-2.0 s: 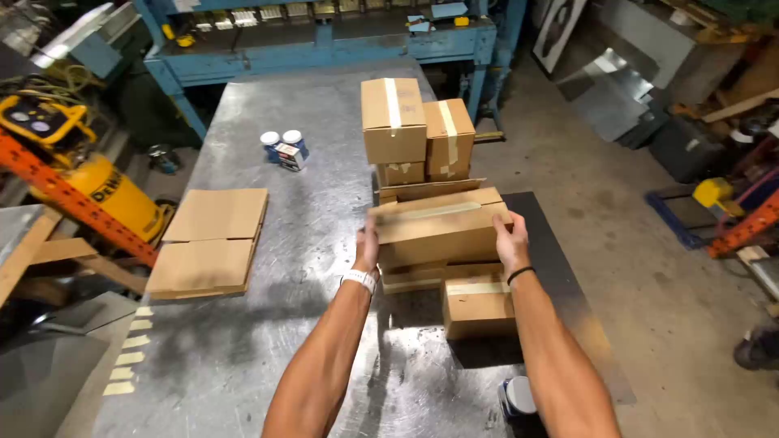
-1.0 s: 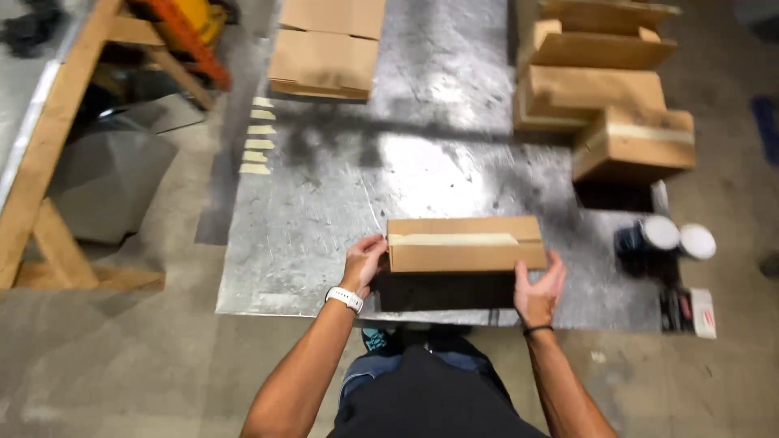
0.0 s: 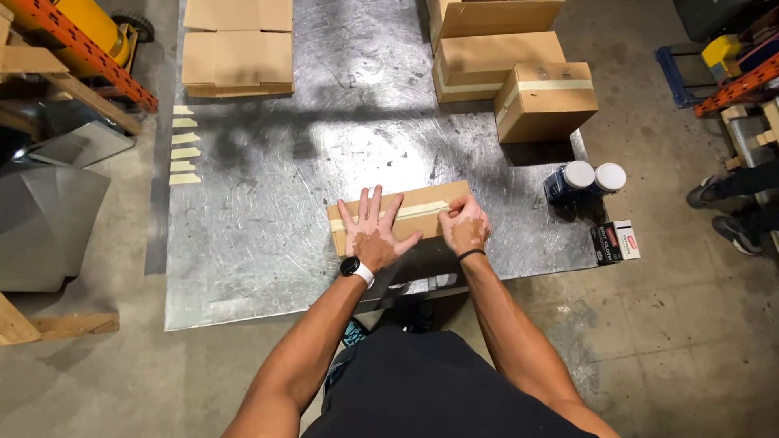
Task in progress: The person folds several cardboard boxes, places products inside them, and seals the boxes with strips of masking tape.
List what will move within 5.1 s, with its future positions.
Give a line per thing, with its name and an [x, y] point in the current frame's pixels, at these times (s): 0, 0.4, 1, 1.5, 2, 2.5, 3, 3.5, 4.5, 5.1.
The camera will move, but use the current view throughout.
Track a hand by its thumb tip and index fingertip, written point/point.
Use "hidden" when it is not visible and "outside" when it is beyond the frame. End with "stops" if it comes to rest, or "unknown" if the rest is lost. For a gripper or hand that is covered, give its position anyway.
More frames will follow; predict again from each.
masking tape strip: [414, 211] [416, 212] [414, 214] [410, 216] [410, 201] [270, 205] [82, 281] [70, 224] [168, 208] [180, 206]
left hand: [421, 235]/[401, 198] [422, 236]/[402, 196] [422, 237]/[401, 196] [431, 233]/[406, 197] [404, 201]/[400, 205] [239, 184]/[225, 199] [85, 257]/[63, 269] [114, 233]/[84, 209] [181, 213]/[189, 218] [206, 216]/[211, 221]
right hand: [441, 215]/[448, 215] [438, 220]/[449, 223] [449, 208]/[449, 212] [425, 200]/[426, 199] [418, 195]/[420, 190] [397, 233]/[403, 217] [383, 227]/[391, 202] [95, 238]/[126, 215] [207, 207]/[219, 212] [199, 205]/[220, 208]

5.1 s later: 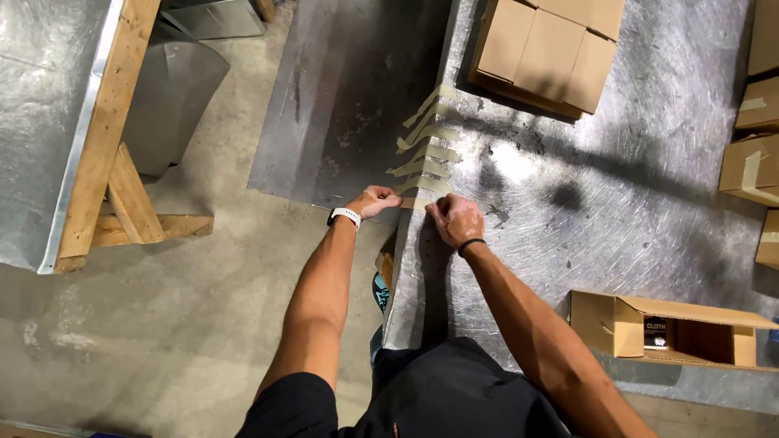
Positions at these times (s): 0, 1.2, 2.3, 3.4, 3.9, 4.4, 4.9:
long cardboard box: [667, 330] [667, 330] [715, 343] [706, 340] [690, 334] [657, 304] [663, 306]
grit cloth carton: [656, 333] [656, 333] [656, 333] [656, 333] [605, 287] outside outside
left hand: [403, 201]/[400, 203] [381, 203]/[347, 224] [650, 346]/[670, 310] [619, 316]/[652, 274] [611, 318]/[629, 272] [607, 292]/[605, 271] [605, 292]/[605, 273]
right hand: [428, 205]/[440, 212] [516, 315]/[524, 297] [722, 368]/outside [679, 382]/[727, 312] [582, 311]/[604, 286] outside [768, 415]/outside

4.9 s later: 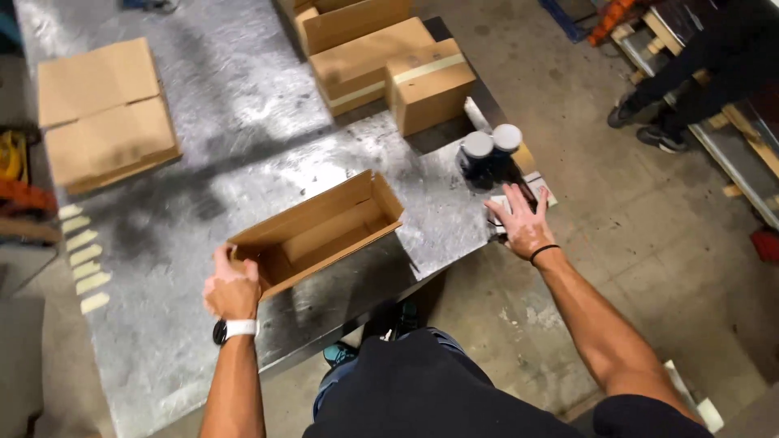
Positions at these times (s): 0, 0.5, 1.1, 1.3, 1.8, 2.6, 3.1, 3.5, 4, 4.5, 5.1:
long cardboard box: [316, 234] [302, 237] [304, 243] [305, 242] [314, 238] [309, 219] [304, 216] [297, 221] [278, 234] [290, 227] [291, 217]
grit cloth carton: [502, 209] [500, 211] [512, 199] [516, 198] stops
masking tape strip: hidden hidden hidden hidden hidden [299, 207] [303, 201] [309, 198] [278, 208] [255, 181] outside
left hand: [243, 263]/[229, 250] [238, 263]/[225, 251] [237, 266]/[225, 255] [240, 264]/[226, 252] [199, 250]/[208, 266] [233, 262]/[220, 254] [267, 241]/[212, 212] [338, 209]/[305, 184] [316, 197]/[279, 168] [270, 177]/[274, 181] outside
right hand: [502, 237]/[483, 203] [500, 229]/[518, 218] [502, 208]/[546, 178] [511, 204]/[548, 179] [376, 153]/[382, 181] [382, 190]/[385, 200] [348, 181]/[368, 174] [351, 169]/[362, 166] [276, 181]/[287, 179] [290, 190]/[293, 173] [272, 231]/[267, 199]

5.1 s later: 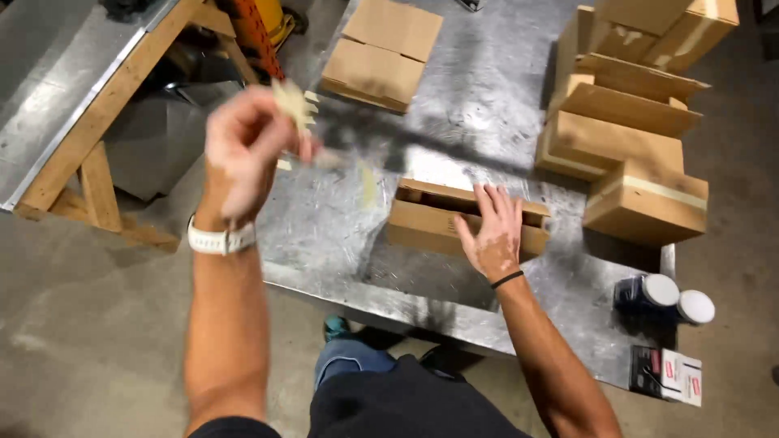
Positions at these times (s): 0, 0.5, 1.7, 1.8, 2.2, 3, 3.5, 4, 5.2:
long cardboard box: [466, 220] [476, 228] [476, 228] [476, 228] [476, 228] [476, 228] [473, 227] [463, 236] [452, 216]
masking tape strip: [319, 136] [225, 202] [287, 191] [287, 190] [297, 200] [280, 176] stops
left hand: [291, 114]/[290, 122] [224, 194]/[234, 165] [283, 192]/[285, 198] [285, 194]/[287, 200] [288, 196]/[290, 198] [271, 160]/[249, 154] [449, 217]/[456, 212] [397, 224]/[395, 189] [405, 265]/[387, 269]
right hand: [455, 221]/[470, 195] [243, 197]/[252, 200] [286, 178]/[296, 186] [283, 177]/[295, 184] [272, 192]/[285, 181] [347, 219]/[361, 209] [510, 246]/[518, 222] [516, 286]/[543, 272] [468, 269]/[469, 256]

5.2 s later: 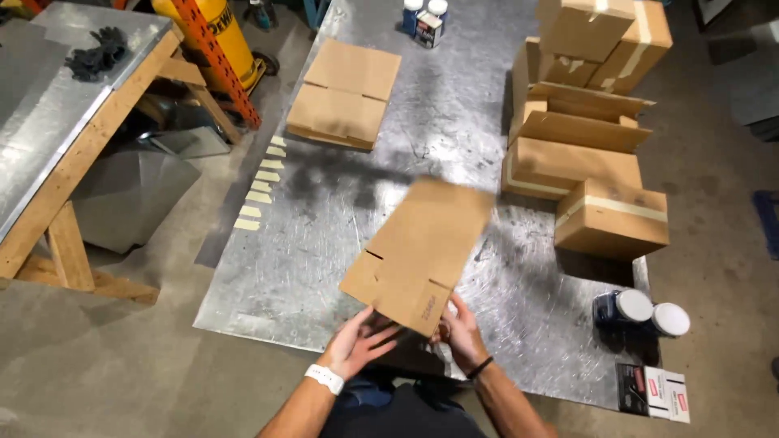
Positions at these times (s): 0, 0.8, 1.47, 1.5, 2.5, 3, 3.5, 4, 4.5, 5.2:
long cardboard box: [420, 253] [341, 82] [344, 100] stops
small cardboard box: [611, 219] [611, 219] [611, 219] [611, 219] [589, 229] [452, 267] [419, 288] [418, 288] [417, 296] [421, 297]
masking tape strip: [624, 208] [624, 208] [624, 208] [624, 208] [624, 208] [624, 208] [624, 208] [431, 278] [431, 278] [435, 266]
left hand: [374, 310]/[360, 312] [341, 114]/[337, 124] [417, 176]/[417, 194] [429, 183]/[427, 201] [592, 221]/[556, 215] [432, 265]/[413, 260] [386, 278]/[381, 271] [436, 313]/[426, 277] [442, 317]/[426, 275] [454, 309]/[434, 274]
right hand: [439, 306]/[440, 291] [449, 306]/[430, 307] [517, 302]/[488, 303] [530, 302]/[499, 302] [637, 238]/[650, 226] [493, 287]/[521, 260] [448, 306]/[469, 295] [459, 303]/[462, 291] [476, 293]/[472, 291] [447, 283]/[449, 266]

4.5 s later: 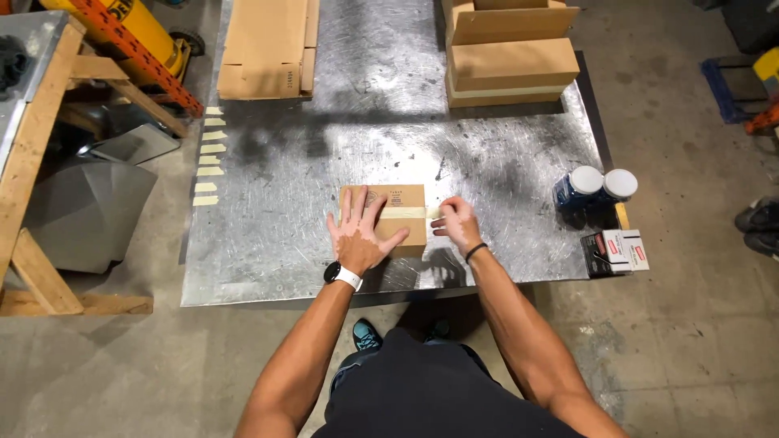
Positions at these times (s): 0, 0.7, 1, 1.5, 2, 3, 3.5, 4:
masking tape strip: [404, 213] [396, 200] [394, 193] [288, 196] [188, 206] [136, 227] [145, 209] [204, 218]
left hand: [408, 230]/[386, 198] [417, 220]/[391, 193] [385, 199]/[380, 187] [272, 184]/[274, 187] [217, 210]/[208, 219] [145, 217]/[149, 220] [164, 214]/[171, 217] [218, 222]/[222, 223]
right hand: [441, 207]/[438, 208] [402, 195]/[400, 178] [409, 190]/[409, 177] [384, 238]/[389, 213] [379, 238]/[384, 211] [164, 207]/[173, 211] [159, 206]/[174, 206] [221, 217]/[235, 220]

